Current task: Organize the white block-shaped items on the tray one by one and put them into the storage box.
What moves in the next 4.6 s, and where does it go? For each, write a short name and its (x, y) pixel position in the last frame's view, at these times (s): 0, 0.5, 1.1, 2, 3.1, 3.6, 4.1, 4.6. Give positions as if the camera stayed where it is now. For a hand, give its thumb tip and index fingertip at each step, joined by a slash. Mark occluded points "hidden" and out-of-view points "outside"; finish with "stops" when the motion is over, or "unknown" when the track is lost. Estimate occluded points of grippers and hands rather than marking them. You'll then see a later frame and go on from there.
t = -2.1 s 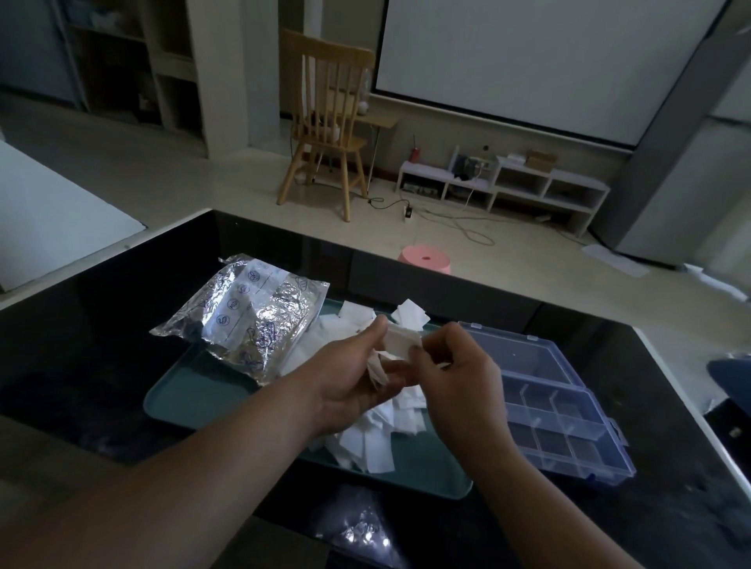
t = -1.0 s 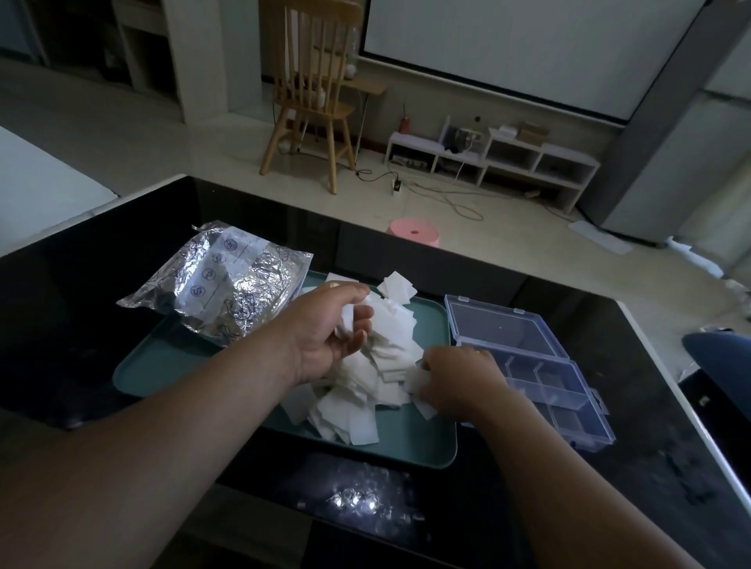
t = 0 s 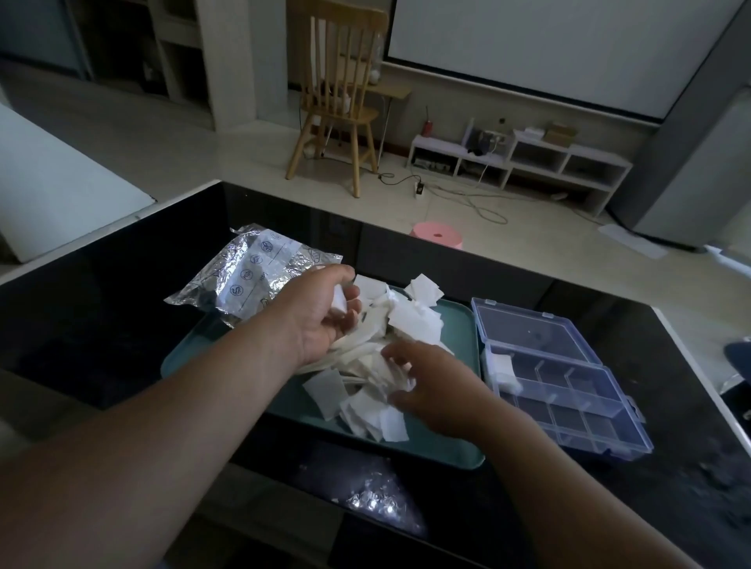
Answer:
stack of white pads: (339, 300) (357, 316) (390, 330) (407, 337) (410, 327) (452, 331) (513, 349) (530, 353)
left hand: (356, 276)/(355, 273) (374, 296)/(377, 288) (407, 297)/(417, 306) (418, 294)/(438, 323) (425, 304)/(427, 313) (468, 300)/(468, 307) (525, 307)/(532, 321) (528, 334)/(547, 332)
right hand: (391, 395)/(384, 359) (408, 358)/(416, 378) (389, 343)/(402, 327) (395, 366)/(425, 338) (467, 388)/(446, 358) (506, 328)/(506, 340) (527, 337)/(515, 344) (544, 342)/(526, 344)

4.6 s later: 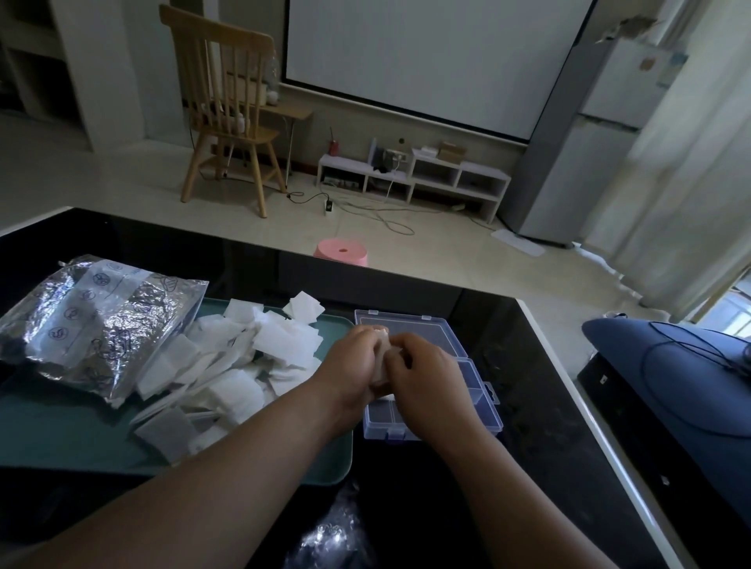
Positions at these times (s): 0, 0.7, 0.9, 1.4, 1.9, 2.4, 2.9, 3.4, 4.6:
stack of white pads: (381, 358) (412, 349) (403, 365) (401, 376) (380, 379) (393, 378) stops
stack of white pads: hidden hidden hidden hidden hidden (253, 331) (259, 320) (266, 327) (229, 328)
left hand: (382, 340)/(398, 336) (382, 365)/(396, 359) (382, 374)/(388, 370) (385, 391)/(401, 373) (362, 368)/(376, 354) (226, 317)/(235, 306) (253, 317)/(259, 303) (274, 307)/(292, 311) (228, 295)/(243, 309)
right hand: (392, 346)/(380, 349) (423, 352)/(425, 348) (412, 368)/(416, 361) (410, 372)/(409, 365) (387, 340)/(379, 344) (252, 368)/(267, 307) (307, 325)/(299, 339) (270, 325)/(265, 355) (270, 359)/(289, 338)

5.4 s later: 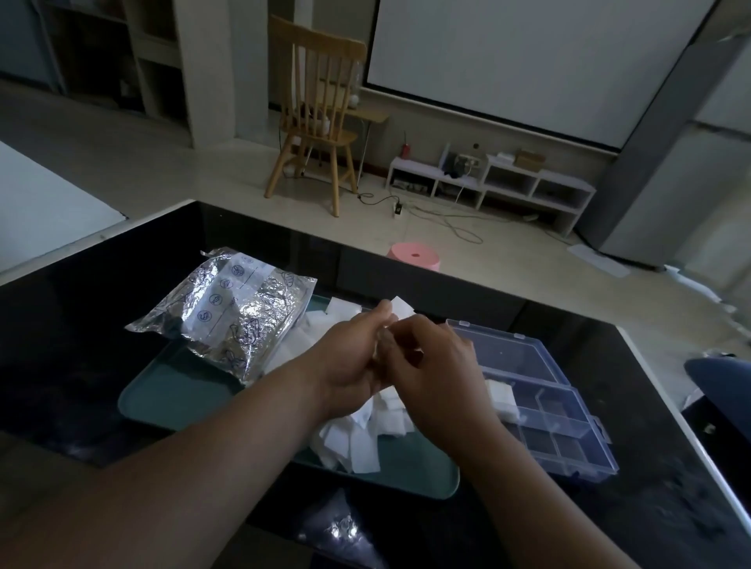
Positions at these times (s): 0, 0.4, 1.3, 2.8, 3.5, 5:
stack of white pads: (383, 338) (354, 320) (361, 325) (423, 354) (488, 368) (519, 356)
left hand: (390, 304)/(412, 323) (367, 298)/(364, 299) (395, 327)/(390, 330) (433, 307)/(476, 351) (502, 344)/(541, 356) (521, 361)/(523, 326)
right hand: (384, 338)/(385, 345) (425, 325)/(424, 325) (420, 348)/(427, 360) (412, 387)/(443, 357) (485, 397)/(514, 368) (541, 368)/(547, 367)

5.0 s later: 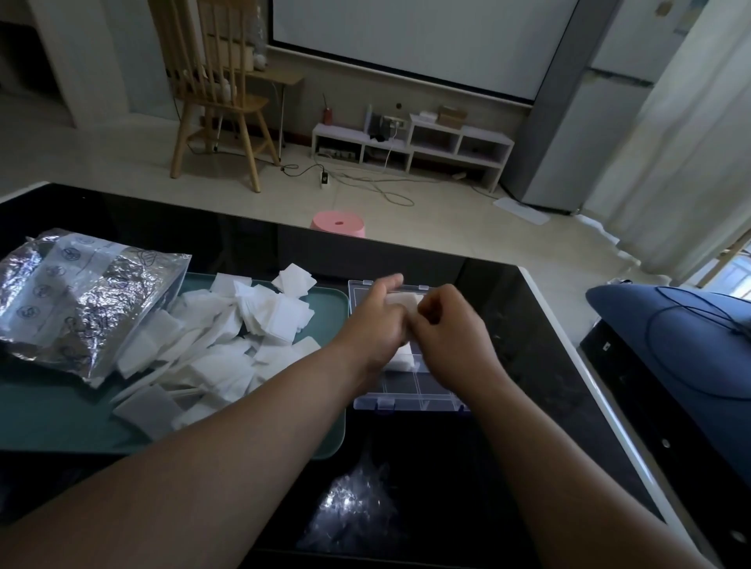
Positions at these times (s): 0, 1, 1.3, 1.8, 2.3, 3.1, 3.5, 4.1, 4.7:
stack of white pads: (404, 305) (425, 345) stops
stack of white pads: hidden hidden hidden hidden (250, 307) (248, 311) (242, 312) (243, 315) (232, 320)
left hand: (399, 310)/(403, 275) (414, 358)/(416, 346) (413, 367)/(420, 357) (284, 326)/(311, 316) (208, 289)/(238, 279) (253, 294)/(265, 306) (245, 288)/(253, 298) (248, 277)/(279, 303) (248, 270)/(284, 297)
right hand: (417, 313)/(422, 311) (439, 342)/(438, 328) (439, 341)/(419, 342) (344, 314)/(334, 307) (284, 328)/(275, 311) (255, 291)/(264, 307) (264, 382)/(287, 354) (231, 328)/(258, 301) (214, 350)/(238, 311)

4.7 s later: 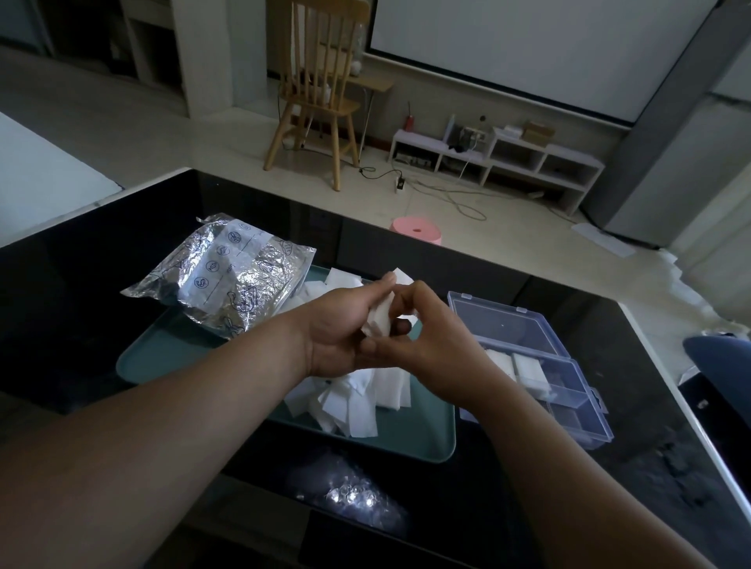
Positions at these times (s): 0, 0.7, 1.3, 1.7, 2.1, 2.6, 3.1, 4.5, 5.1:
stack of white pads: (379, 318) (334, 308) (340, 319) (353, 328) (395, 352) (398, 332) (387, 320) (394, 315) (362, 305)
left hand: (395, 274)/(423, 304) (357, 284)/(360, 295) (365, 295)/(371, 305) (385, 302)/(390, 308) (416, 315)/(424, 326) (413, 296)/(425, 315) (404, 276)/(420, 302) (393, 282)/(428, 311) (374, 275)/(383, 281)
right hand: (366, 343)/(388, 311) (337, 394)/(358, 346) (378, 394)/(392, 365) (423, 329)/(427, 328) (400, 335)/(408, 357) (407, 326)/(405, 343) (410, 301)/(416, 307) (375, 346)/(407, 318) (434, 301)/(427, 310)

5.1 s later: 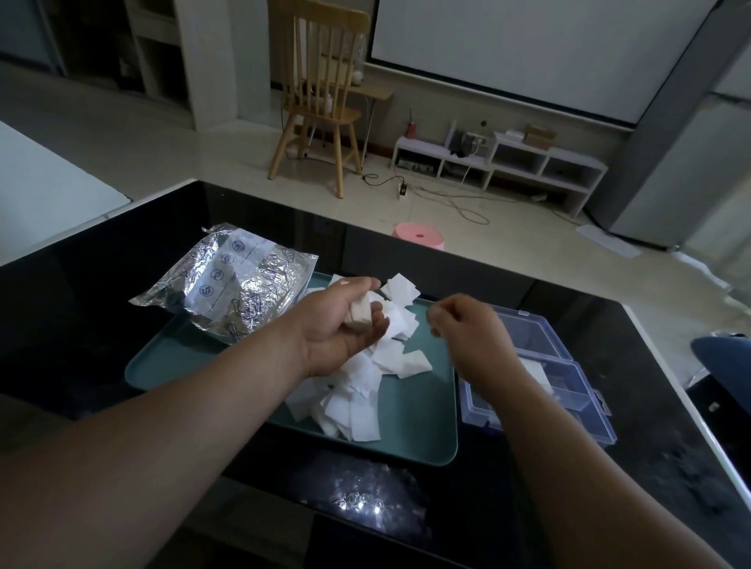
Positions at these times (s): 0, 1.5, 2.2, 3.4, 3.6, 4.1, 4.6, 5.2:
stack of white pads: (363, 311) (388, 326) (390, 312) (510, 358) (522, 345) (543, 352) (581, 358) (566, 368)
left hand: (374, 281)/(382, 287) (415, 295)/(404, 312) (408, 298)/(414, 303) (528, 318)/(549, 348) (515, 319)/(558, 356) (541, 346)/(547, 339) (556, 377)/(560, 363) (564, 388)/(555, 379)
right hand: (433, 305)/(426, 314) (417, 363)/(418, 386) (402, 377)/(403, 387) (496, 377)/(519, 351) (525, 352)/(538, 350) (552, 356)/(560, 359) (592, 359)/(601, 356) (580, 373)/(578, 376)

